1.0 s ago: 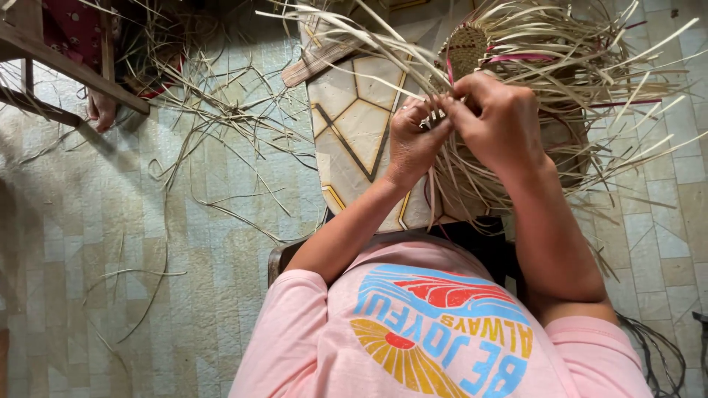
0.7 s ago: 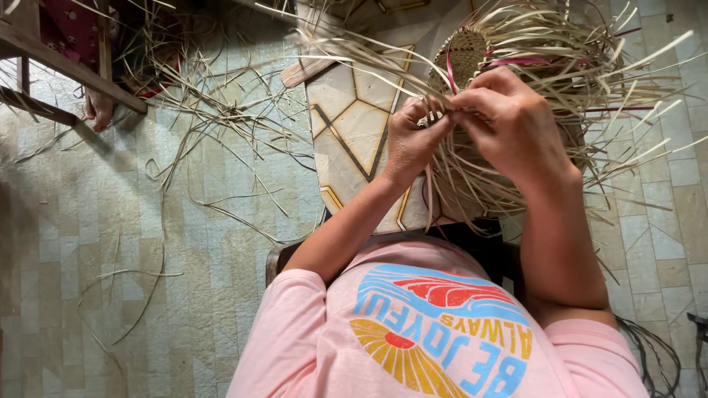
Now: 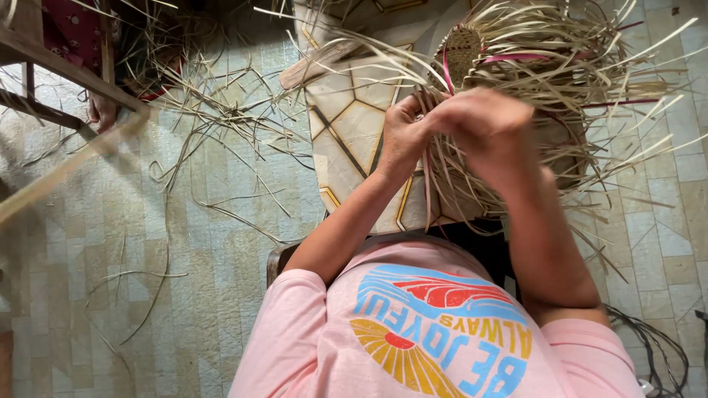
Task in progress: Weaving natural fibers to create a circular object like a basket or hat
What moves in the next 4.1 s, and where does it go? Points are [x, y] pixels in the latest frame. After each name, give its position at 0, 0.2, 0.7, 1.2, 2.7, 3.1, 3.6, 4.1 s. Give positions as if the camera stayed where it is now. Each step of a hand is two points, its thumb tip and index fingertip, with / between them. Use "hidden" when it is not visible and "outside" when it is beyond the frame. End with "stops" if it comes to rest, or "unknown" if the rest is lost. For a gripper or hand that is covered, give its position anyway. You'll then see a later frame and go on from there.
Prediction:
left hand: [452, 104]/[449, 100] [461, 99]/[452, 104] [460, 102]/[448, 100] [452, 14]/[433, 20] [446, 114]/[440, 108] [286, 118]/[288, 116] [455, 108]/[430, 104] [456, 110]/[457, 100]
right hand: [427, 120]/[427, 119] [370, 188]/[359, 190] [446, 130]/[448, 139] [441, 143]/[449, 148] [462, 89]/[465, 96] [455, 91]/[459, 97] [465, 85]/[457, 85] [454, 92]/[461, 76]

